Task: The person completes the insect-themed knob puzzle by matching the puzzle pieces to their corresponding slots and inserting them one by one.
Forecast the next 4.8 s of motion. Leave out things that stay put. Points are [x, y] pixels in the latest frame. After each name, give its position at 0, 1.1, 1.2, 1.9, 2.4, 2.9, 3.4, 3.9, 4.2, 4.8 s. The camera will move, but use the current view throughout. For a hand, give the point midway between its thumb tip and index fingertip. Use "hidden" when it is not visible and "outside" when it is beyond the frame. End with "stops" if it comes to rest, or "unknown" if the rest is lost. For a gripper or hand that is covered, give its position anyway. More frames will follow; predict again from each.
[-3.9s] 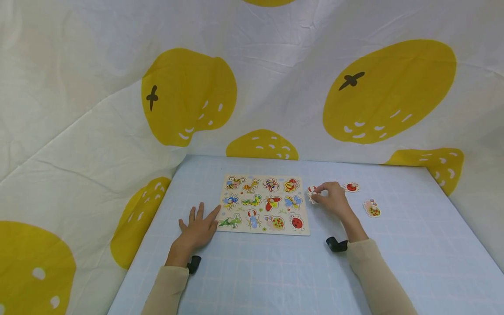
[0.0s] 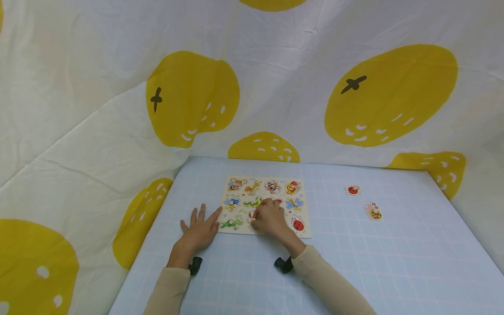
right hand: [251, 224] [268, 208] [271, 207] [293, 203] [312, 203] [335, 199] [363, 199] [378, 204] [379, 206] [377, 210]

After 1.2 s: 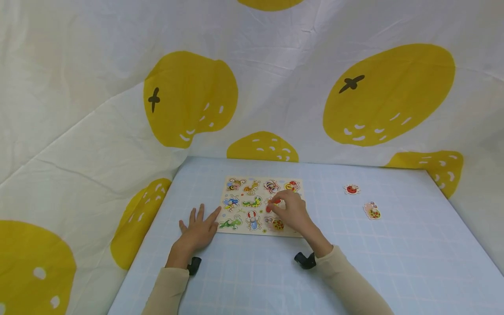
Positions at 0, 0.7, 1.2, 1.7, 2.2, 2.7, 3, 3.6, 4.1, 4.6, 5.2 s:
pink and yellow snail puzzle piece: [373, 211] [373, 211] [373, 211] [373, 211] [373, 211] [373, 211] [373, 211] [370, 209] [370, 209] [370, 207] [355, 206]
right hand: [269, 207] [292, 203] [311, 202] [333, 198] [361, 198] [376, 204] [378, 206] [375, 209] [377, 211] [376, 209] [360, 205]

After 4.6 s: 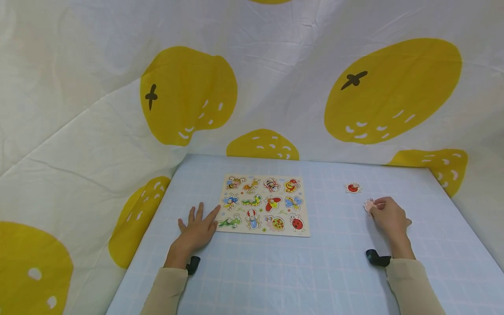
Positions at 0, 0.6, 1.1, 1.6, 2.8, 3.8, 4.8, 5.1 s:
pink and yellow snail puzzle piece: [372, 207] [356, 206] [339, 205] [323, 207] [290, 214] [273, 221] stops
right hand: [378, 208] [361, 204] [344, 205] [326, 205] [291, 213] [274, 221] stops

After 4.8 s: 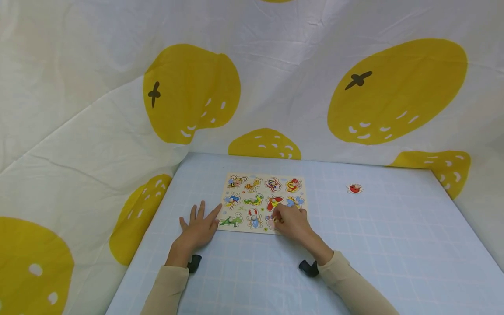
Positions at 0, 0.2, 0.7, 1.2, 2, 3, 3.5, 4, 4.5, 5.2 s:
right hand: [274, 222] [274, 222] [274, 222] [276, 214] [305, 195] [357, 184] [363, 186] [359, 189] stops

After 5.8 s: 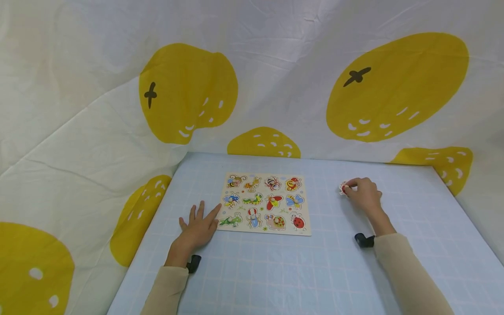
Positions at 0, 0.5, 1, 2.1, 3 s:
red ladybug puzzle piece: [345, 188] [333, 191] [324, 196] [301, 214] [298, 221]
right hand: [347, 188] [335, 191] [326, 196] [302, 215] [296, 222]

